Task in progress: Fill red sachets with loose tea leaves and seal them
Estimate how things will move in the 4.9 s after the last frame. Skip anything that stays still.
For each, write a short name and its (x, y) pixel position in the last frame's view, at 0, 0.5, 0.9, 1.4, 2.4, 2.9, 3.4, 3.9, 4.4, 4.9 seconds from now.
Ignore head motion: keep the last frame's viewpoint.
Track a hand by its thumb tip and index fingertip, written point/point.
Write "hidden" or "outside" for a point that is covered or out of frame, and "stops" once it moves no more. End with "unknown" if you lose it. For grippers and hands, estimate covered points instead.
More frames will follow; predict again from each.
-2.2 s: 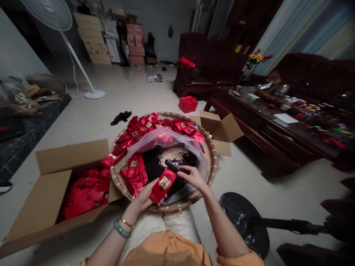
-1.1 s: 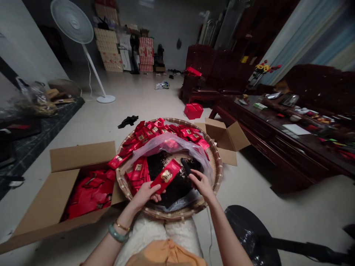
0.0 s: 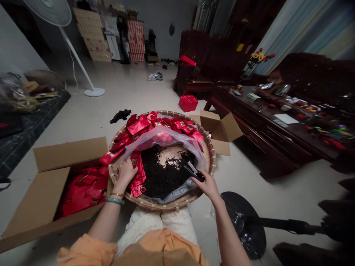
black handheld heat sealer: (194, 171) (191, 167) (186, 166) (176, 163) (185, 151) (185, 151) (190, 168) (194, 162) (194, 172) hidden
translucent plastic bag of tea leaves: (164, 162) (164, 162) (164, 162) (165, 160) (166, 156) (166, 161) (164, 161) (161, 156) (152, 148) (156, 155)
left hand: (135, 165)/(129, 157) (181, 190)/(179, 189) (160, 152)/(156, 139) unknown
right hand: (192, 177)/(195, 170) (189, 173)/(193, 167) (185, 171)/(189, 165) (177, 168)/(180, 163) (184, 155)/(188, 147) (184, 157)/(186, 148) (192, 176)/(190, 167) (194, 167)/(195, 161) (196, 179)/(197, 171) (186, 177)/(189, 180)

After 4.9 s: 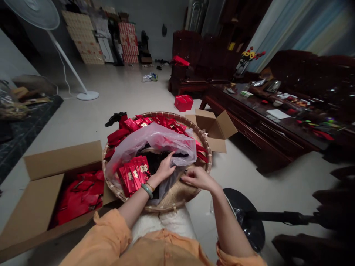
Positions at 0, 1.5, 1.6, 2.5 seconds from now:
left hand: (173, 166)/(175, 153) (176, 169)/(178, 160) (173, 168)/(177, 161) unknown

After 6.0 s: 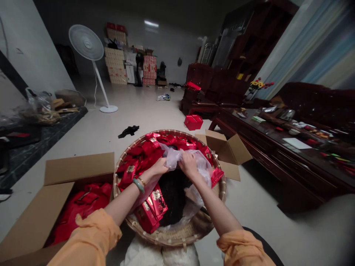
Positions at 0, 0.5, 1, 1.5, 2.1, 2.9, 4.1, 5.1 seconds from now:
translucent plastic bag of tea leaves: (171, 185) (169, 183) (172, 181) (172, 179) (175, 178) (167, 170) (171, 171) (171, 171)
red foil sachet with gold label: hidden hidden hidden hidden hidden (151, 185) (153, 190) (163, 184)
left hand: (172, 168)/(174, 163) (155, 155)/(157, 158) (153, 153)/(149, 140) (166, 158)/(169, 154) (165, 175)/(169, 170) (175, 205)/(176, 195) (147, 187)/(148, 177) (153, 187)/(155, 185)
right hand: (180, 162)/(180, 153) (184, 154)/(181, 154) (181, 163)/(180, 155) (186, 177)/(185, 171) (202, 203)/(202, 196) (188, 182)/(184, 177) (161, 203)/(158, 198) (173, 185)/(174, 175)

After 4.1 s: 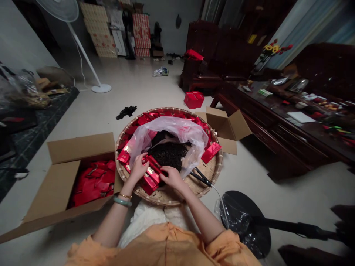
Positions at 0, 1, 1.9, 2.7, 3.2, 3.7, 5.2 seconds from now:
red foil sachet with gold label: (153, 165) (162, 159) (164, 167) (164, 173) (166, 174) (166, 176) (158, 169)
left hand: (147, 162)/(147, 154) (152, 162)/(154, 160) (162, 173)/(163, 167) (159, 172)/(158, 166) (158, 169)/(162, 173) (159, 173)/(161, 167) (155, 174)/(159, 163)
right hand: (161, 175)/(158, 171) (171, 160)/(172, 150) (171, 164)/(169, 158) (173, 169)/(176, 173) (169, 179)/(166, 176) (169, 181)/(163, 178) (180, 165)/(178, 159)

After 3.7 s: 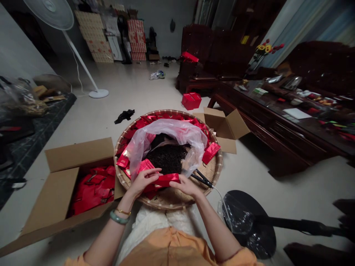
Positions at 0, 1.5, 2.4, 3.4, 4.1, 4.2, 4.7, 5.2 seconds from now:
red foil sachet with gold label: (166, 180) (158, 173) (158, 171) (157, 169) (162, 170) (162, 170) (161, 170) (156, 170)
handful of dark tea leaves: hidden hidden (173, 168) (177, 165) (172, 160) (171, 160) (166, 162) hidden
left hand: (159, 176)/(161, 170) (155, 177)/(158, 166) (160, 177)/(159, 165) (157, 177)/(158, 166) (164, 175)/(164, 163) (163, 175)/(164, 163) (162, 175)/(163, 164) (159, 174)/(157, 164)
right hand: (169, 184)/(163, 181) (180, 168)/(178, 161) (172, 174)/(172, 163) (181, 160)/(178, 160) (178, 153)/(175, 152) unknown

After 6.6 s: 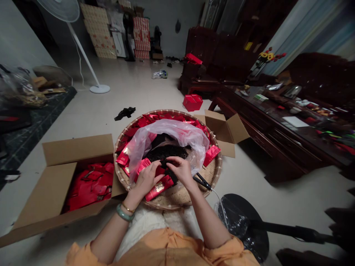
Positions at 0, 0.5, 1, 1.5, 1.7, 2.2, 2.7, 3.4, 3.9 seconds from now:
left hand: (162, 174)/(162, 163) (161, 175)/(161, 164) (159, 174)/(159, 164) (160, 176)/(159, 165) (160, 176)/(159, 165) (158, 174)/(158, 162) (157, 176)/(162, 169) (159, 178)/(158, 175) (158, 174)/(160, 163)
right hand: (168, 164)/(166, 159) (167, 164)/(165, 159) (164, 171)/(162, 167) (167, 165)/(165, 157) (165, 162)/(162, 161) (164, 175)/(160, 170) (160, 177)/(161, 174) (164, 173)/(164, 174) (164, 173)/(162, 171)

